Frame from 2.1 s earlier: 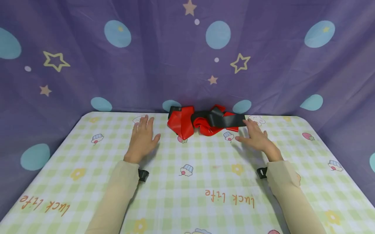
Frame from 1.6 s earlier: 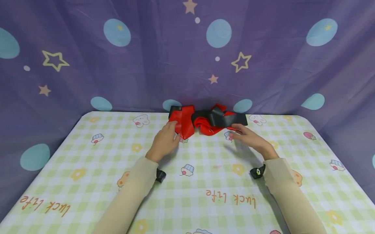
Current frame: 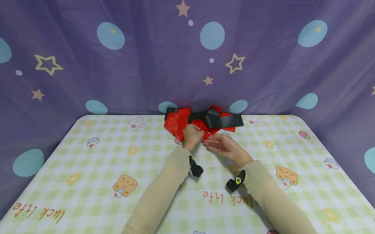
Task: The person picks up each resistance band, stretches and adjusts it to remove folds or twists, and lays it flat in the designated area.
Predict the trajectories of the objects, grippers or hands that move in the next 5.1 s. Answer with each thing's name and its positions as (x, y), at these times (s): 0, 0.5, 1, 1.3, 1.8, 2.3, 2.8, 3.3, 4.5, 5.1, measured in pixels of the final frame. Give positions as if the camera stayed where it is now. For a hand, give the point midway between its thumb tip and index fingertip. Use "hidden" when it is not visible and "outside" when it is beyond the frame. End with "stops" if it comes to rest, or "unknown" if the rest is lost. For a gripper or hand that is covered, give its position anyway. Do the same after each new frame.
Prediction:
red resistance band: (205, 131) (208, 129) (208, 127) (214, 125) (216, 124) (219, 125) (217, 127) (213, 132) (196, 141) (179, 149)
left hand: (197, 131) (199, 127) (198, 129) (197, 133) (196, 140) (194, 146) (188, 149) (179, 148) (169, 169) (157, 184)
right hand: (205, 137) (207, 129) (209, 123) (216, 120) (220, 114) (225, 112) (224, 115) (225, 117) (210, 110) (188, 114)

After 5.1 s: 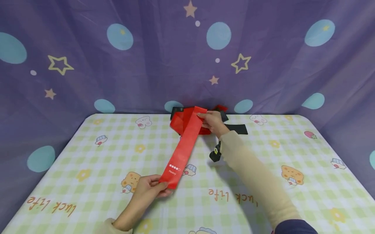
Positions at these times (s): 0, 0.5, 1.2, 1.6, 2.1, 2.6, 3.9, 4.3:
red resistance band: (185, 147) (169, 155) (158, 165) (148, 168) stops
left hand: (164, 181) (153, 197) (137, 207) (128, 214) (126, 216) (121, 214) (134, 192) (136, 194)
right hand: (194, 114) (178, 118) (157, 127) (147, 133) (150, 135) (157, 132) (186, 131) (195, 131)

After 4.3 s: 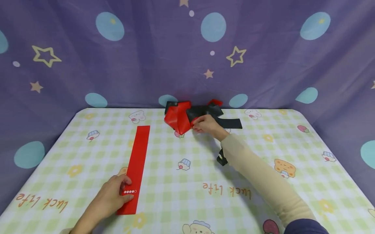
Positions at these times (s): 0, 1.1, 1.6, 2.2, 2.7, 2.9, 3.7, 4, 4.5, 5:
red resistance band: (136, 167) (134, 145) stops
red resistance band: (178, 117) (178, 117) (180, 116) (182, 115) (185, 110) (186, 108) (176, 100) (175, 100) (185, 109) (189, 117)
left hand: (129, 190) (169, 136) (174, 136) (179, 127) (179, 111) (179, 106) (180, 98) (183, 99) (186, 111) (189, 126)
right hand: (189, 126) (187, 132) (187, 132) (186, 130) (187, 109) (185, 104) (177, 88) (175, 76) (187, 66) (198, 74)

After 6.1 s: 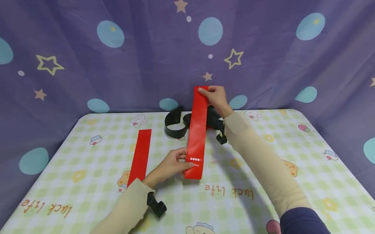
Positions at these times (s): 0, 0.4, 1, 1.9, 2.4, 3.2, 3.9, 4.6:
red resistance band: (197, 133) (188, 142) (169, 152) (153, 167) (160, 170) stops
left hand: (190, 160) (181, 173) (160, 189) (146, 202) stops
right hand: (196, 91) (186, 100) (165, 110) (150, 127) (160, 130) (162, 130) (159, 129) (163, 126)

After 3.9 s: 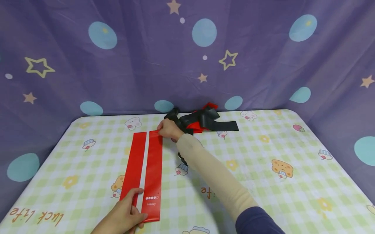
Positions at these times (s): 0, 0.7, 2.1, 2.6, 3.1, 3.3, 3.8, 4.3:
black resistance band: (177, 121) (177, 121) (176, 128) (177, 130) (178, 134) (178, 135) stops
left hand: (142, 205) (143, 204) (153, 155) (163, 145) (169, 138) stops
right hand: (154, 132) (158, 128) (181, 136) (182, 141) (178, 137) (177, 136) (177, 130) (179, 134)

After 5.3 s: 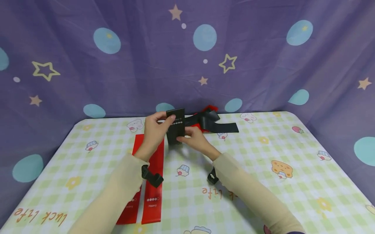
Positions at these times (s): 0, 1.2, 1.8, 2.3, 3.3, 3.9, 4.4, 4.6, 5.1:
black resistance band: (176, 132) (174, 121) (171, 123) (171, 124) (175, 137) (177, 152) (175, 161) (174, 167) (173, 171)
left hand: (169, 116) (167, 84) (148, 84) (128, 102) (138, 157) (162, 191) (172, 208) (172, 215) (172, 222)
right hand: (172, 136) (174, 156) (187, 161) (205, 144) (206, 111) (185, 109) (174, 120) (172, 126) (172, 130)

